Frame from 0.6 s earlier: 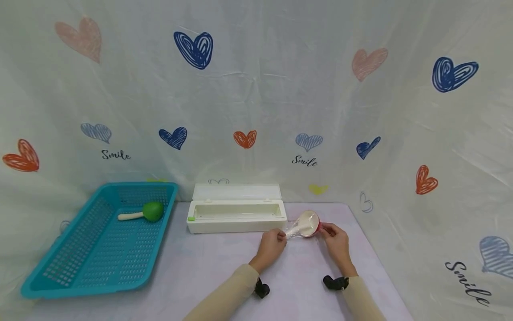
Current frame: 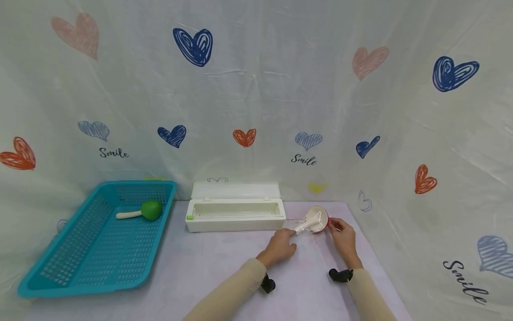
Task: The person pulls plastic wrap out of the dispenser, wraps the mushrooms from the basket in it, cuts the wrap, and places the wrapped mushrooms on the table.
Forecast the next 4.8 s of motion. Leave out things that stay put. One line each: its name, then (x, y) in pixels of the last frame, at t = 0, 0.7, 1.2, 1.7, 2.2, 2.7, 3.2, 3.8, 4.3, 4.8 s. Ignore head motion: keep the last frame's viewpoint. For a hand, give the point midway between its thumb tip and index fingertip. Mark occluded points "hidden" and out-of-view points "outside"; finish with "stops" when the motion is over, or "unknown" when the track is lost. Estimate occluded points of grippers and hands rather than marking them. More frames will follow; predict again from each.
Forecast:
left hand: (293, 241) (287, 248) (257, 232) (228, 212) (212, 214) (207, 218) (206, 220) (206, 216) (205, 211) (206, 209)
right hand: (328, 224) (332, 223) (327, 213) (301, 202) (278, 205) (261, 211) (253, 210) (254, 212) unknown

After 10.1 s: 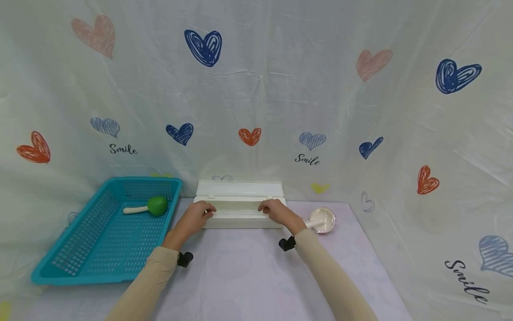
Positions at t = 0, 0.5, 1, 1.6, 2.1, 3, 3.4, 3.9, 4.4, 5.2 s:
clear plastic wrap sheet: (237, 213) (238, 213) (238, 213) (240, 212) (240, 212) (240, 213) (241, 212) (243, 207) (242, 208) (242, 201)
left hand: (210, 216) (209, 215) (209, 216) (210, 213) (209, 211) (207, 214) (207, 214) (205, 207) (205, 206) (202, 197)
right hand: (259, 213) (258, 214) (257, 214) (264, 210) (266, 214) (267, 214) (270, 213) (276, 209) (272, 212) (280, 195)

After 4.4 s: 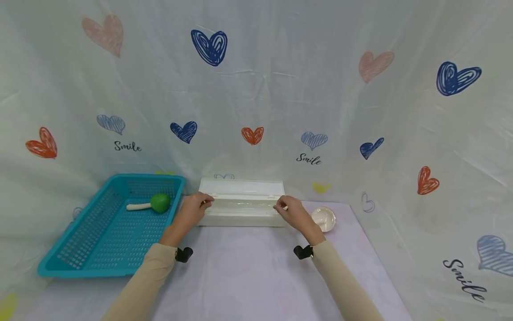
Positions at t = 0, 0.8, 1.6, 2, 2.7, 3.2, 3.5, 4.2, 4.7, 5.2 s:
clear plastic wrap sheet: (244, 206) (245, 199) (247, 199) (246, 209) (245, 235) (244, 240) (245, 244) stops
left hand: (208, 204) (205, 195) (204, 193) (202, 207) (204, 252) (207, 270) (206, 270) (212, 258) (204, 268) (202, 265)
right hand: (274, 210) (282, 194) (290, 193) (291, 207) (283, 246) (280, 267) (283, 272) (258, 255) (267, 263) (269, 257)

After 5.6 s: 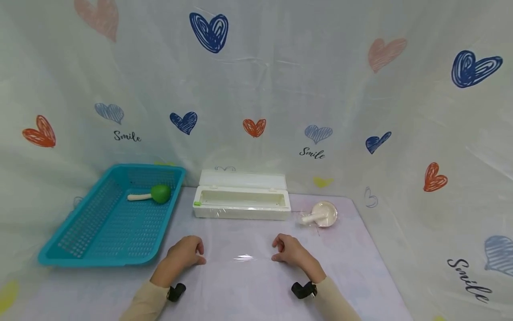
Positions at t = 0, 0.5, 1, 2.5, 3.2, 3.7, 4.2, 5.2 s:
green-capped mushroom: (155, 195) (155, 195) (155, 195) (154, 197) (151, 204) (154, 191) (168, 183) (235, 219)
left hand: (198, 263) (196, 256) (186, 201) (141, 198) (139, 205) (142, 193) (158, 184) (227, 224)

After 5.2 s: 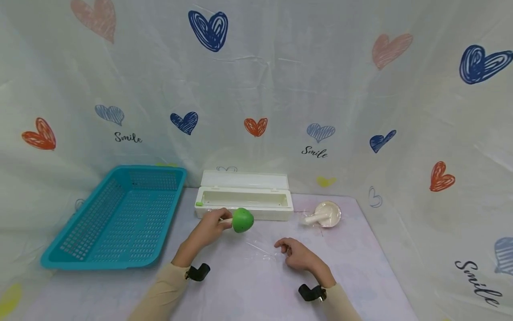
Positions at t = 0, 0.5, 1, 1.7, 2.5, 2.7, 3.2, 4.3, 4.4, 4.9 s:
green-capped mushroom: (236, 220) (251, 231) (253, 235) (250, 246) (246, 254) (245, 251) (259, 232) (260, 237) stops
left hand: (229, 225) (244, 235) (245, 239) (227, 243) (225, 252) (226, 245) (237, 235) (237, 240) stops
right hand: (282, 257) (282, 258) (277, 252) (278, 254) (279, 259) (278, 257) (277, 261) (281, 264) (283, 262) (278, 234)

